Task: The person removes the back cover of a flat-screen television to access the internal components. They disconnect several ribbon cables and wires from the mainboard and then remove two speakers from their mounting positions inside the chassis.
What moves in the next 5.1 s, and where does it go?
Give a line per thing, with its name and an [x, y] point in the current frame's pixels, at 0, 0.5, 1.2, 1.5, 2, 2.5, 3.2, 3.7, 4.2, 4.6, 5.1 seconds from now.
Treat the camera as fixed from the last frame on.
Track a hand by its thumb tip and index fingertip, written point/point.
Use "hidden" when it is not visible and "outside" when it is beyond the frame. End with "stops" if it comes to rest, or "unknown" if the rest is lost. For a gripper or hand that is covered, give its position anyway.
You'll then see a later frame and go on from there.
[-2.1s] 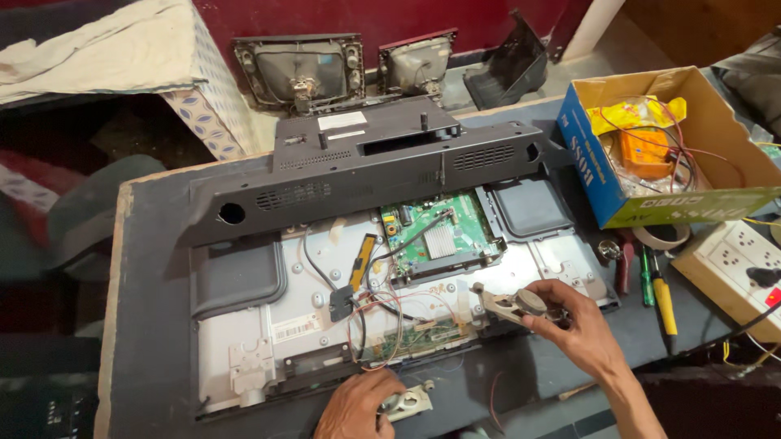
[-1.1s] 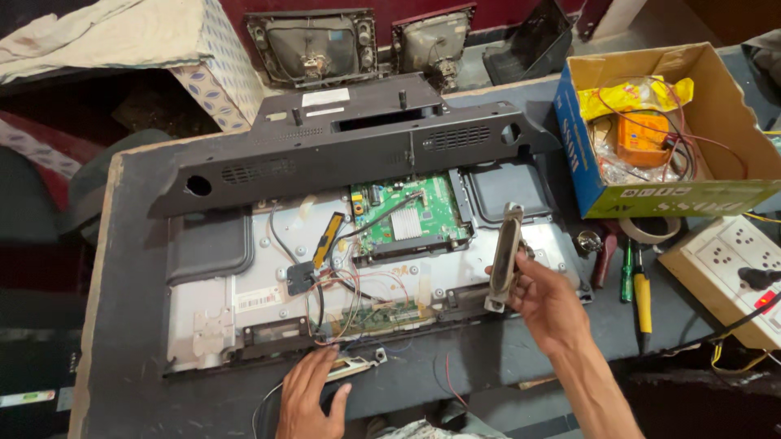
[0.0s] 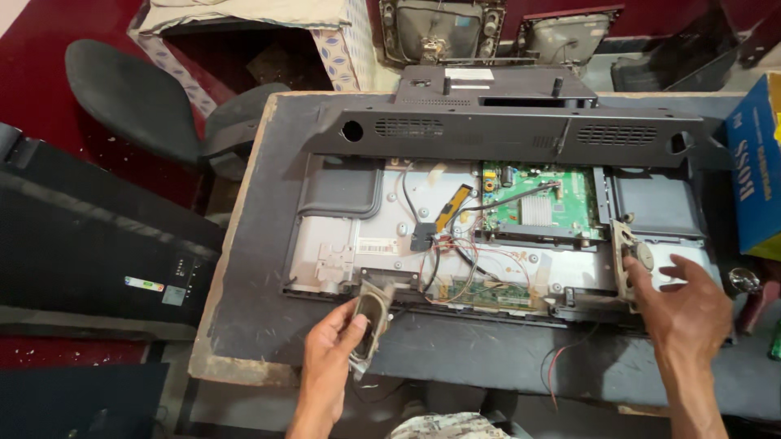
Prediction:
oblong speaker with white and black wires: [369, 324] [373, 317] [340, 275] [339, 278] [370, 287] [359, 282] [318, 281] [297, 282] [330, 287] [373, 287] [380, 288]
black TV power cable: [469, 262] [469, 262] [469, 262] [469, 262] [469, 262] [469, 262] [469, 257] [468, 274] [480, 274] [494, 265] [494, 265]
left hand: [365, 318]/[372, 302] [368, 298]/[382, 320] [335, 270]/[357, 254] [339, 277]/[348, 253] [361, 289]/[368, 263] [322, 273]/[324, 264] [275, 282]/[285, 277] [255, 291]/[264, 286] [287, 288]/[295, 281] [333, 280]/[341, 277] [343, 280]/[349, 275]
right hand: [631, 265]/[676, 267] [437, 308]/[450, 257] [364, 343]/[375, 309] [390, 317]/[393, 314] [386, 321]/[399, 290] [393, 308]/[398, 272] [479, 301]/[461, 296] [414, 360]/[378, 322] [465, 345]/[457, 331] [426, 322]/[441, 276] [446, 293]/[436, 279]

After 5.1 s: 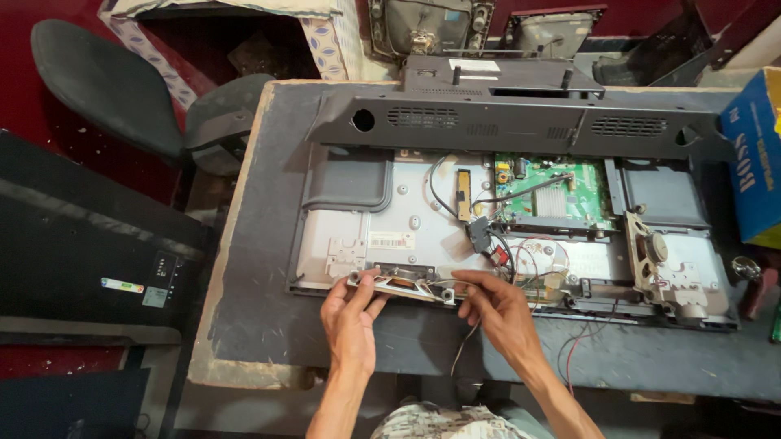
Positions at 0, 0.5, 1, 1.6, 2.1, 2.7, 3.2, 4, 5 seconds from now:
oblong speaker with white and black wires: [402, 287] [405, 285] [402, 284] [405, 286] [406, 286] [405, 285] [405, 271] [411, 245] [386, 243]
left hand: [365, 279]/[368, 274] [371, 280]/[368, 271] [357, 297]/[354, 267] [361, 296]/[354, 270] [356, 290]/[357, 271] [355, 289]/[355, 269] [349, 270]/[353, 256] [372, 254]/[365, 233] [354, 261]/[333, 226]
right hand: [469, 290]/[457, 277] [448, 301]/[450, 284] [445, 298]/[447, 281] [451, 298]/[453, 281] [451, 298]/[452, 279] [452, 294]/[456, 269] [456, 267]/[451, 259] [459, 252]/[455, 246] [711, 303]/[719, 294]

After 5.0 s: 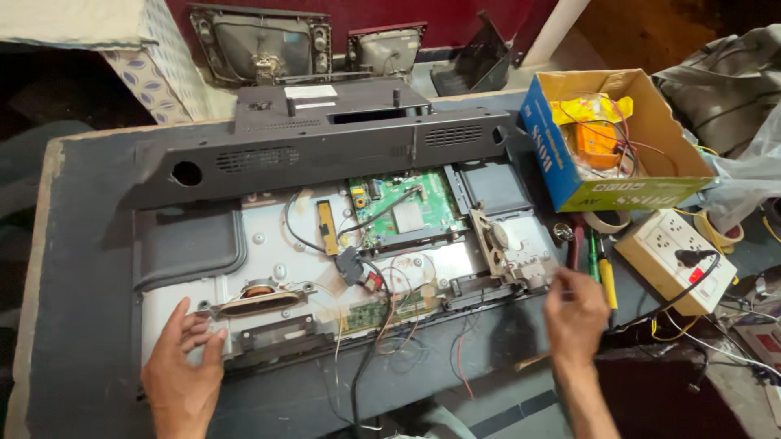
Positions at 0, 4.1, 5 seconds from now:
black power plug with cord: [689, 257] [719, 256] hidden
left hand: [223, 333]/[185, 300] [679, 308]/[692, 276] [551, 358]/[558, 342]
right hand: [554, 278]/[557, 269] [683, 233]/[698, 226] [574, 388]/[571, 368]

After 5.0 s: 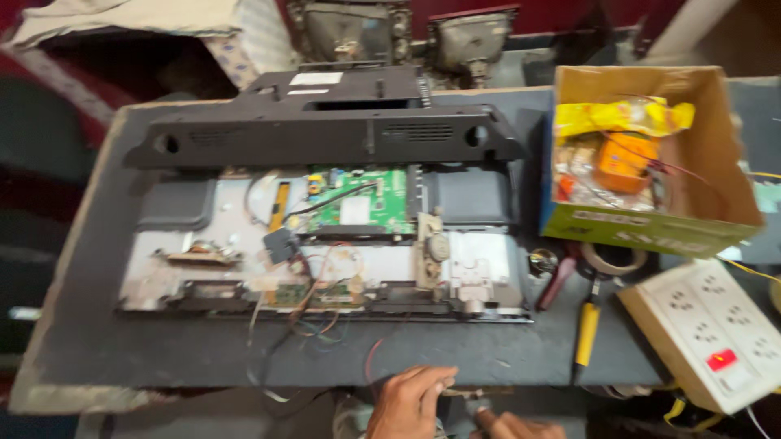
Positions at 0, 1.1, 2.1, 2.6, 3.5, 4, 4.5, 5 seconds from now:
green screwdriver: hidden [176, 318] [170, 310] [168, 308] [167, 325] [412, 356] [394, 334] [394, 334]
left hand: [436, 383]/[452, 369] [180, 335]/[190, 322] [172, 338]/[182, 327] [176, 336]/[185, 325] [213, 327]/[220, 319] [230, 332]/[236, 323] [243, 346]/[245, 325] [209, 333]/[204, 301]
right hand: [482, 429]/[483, 406] [220, 323]/[225, 304] [215, 316]/[218, 304] [213, 314]/[218, 302] [220, 331]/[222, 320] [430, 360]/[434, 355] [343, 349]/[348, 331] [267, 308]/[259, 304]

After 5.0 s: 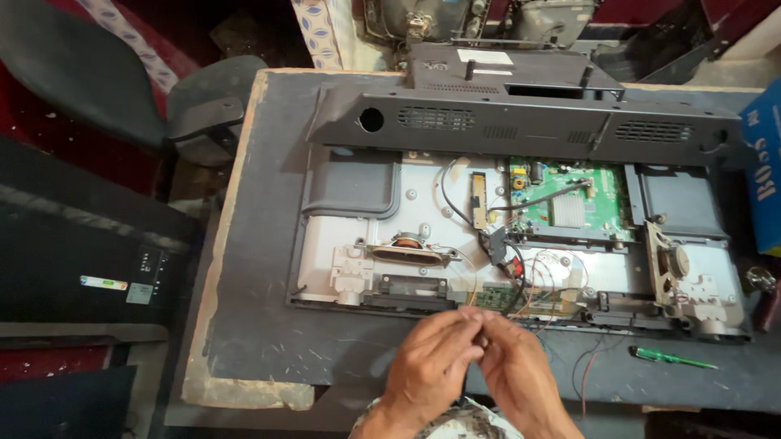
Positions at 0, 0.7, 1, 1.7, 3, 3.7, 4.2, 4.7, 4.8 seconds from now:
oblong speaker with white and black wires: [406, 252] [407, 250] [408, 252] [425, 292] [416, 298] [417, 299] [420, 297] [421, 303] [424, 305]
left hand: [475, 348]/[478, 313] [355, 244]/[354, 231] [360, 244]/[361, 235] [372, 299]/[368, 276] [366, 304]/[366, 283] [374, 309]/[372, 284] [392, 304]/[397, 282] [394, 304]/[399, 281] [398, 300]/[399, 280]
right hand: [490, 316]/[470, 310] [456, 259]/[465, 256] [456, 260]/[462, 258] [479, 306]/[483, 294] [467, 311]/[472, 299] [467, 311]/[469, 300] [470, 309]/[468, 299] [481, 305]/[474, 306] [487, 303]/[481, 313]

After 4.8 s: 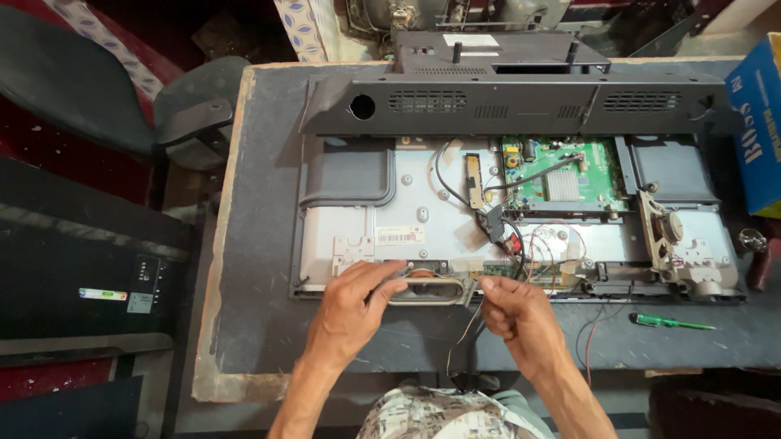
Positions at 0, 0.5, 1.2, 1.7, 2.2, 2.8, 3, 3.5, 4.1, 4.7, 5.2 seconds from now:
oblong speaker with red and black wires: [664, 229] [664, 229] [664, 229] [664, 229] [664, 229] [664, 229] [667, 223] [660, 234] [538, 214] [386, 226] [382, 227]
oblong speaker with white and black wires: [426, 288] [428, 265] [467, 271] [565, 261] [644, 299] [703, 321] [717, 325] [733, 325] [743, 324] [680, 303] [640, 290]
left hand: [400, 283]/[400, 264] [431, 230]/[414, 233] [494, 207]/[459, 228] [495, 272]/[497, 281] [564, 286]/[557, 288] [652, 251]/[624, 234] [680, 236]/[639, 222] [667, 248]/[651, 237] [540, 231]/[520, 209] [385, 242]/[373, 223] [385, 245]/[371, 224]
right hand: [487, 283]/[482, 294] [478, 281]/[470, 270] [466, 295]/[461, 285] [575, 281]/[563, 296] [647, 300]/[632, 314] [709, 323]/[690, 330] [720, 326]/[699, 334] [739, 328]/[718, 339] [754, 328]/[733, 340] [691, 301]/[672, 309] [642, 287]/[625, 303]

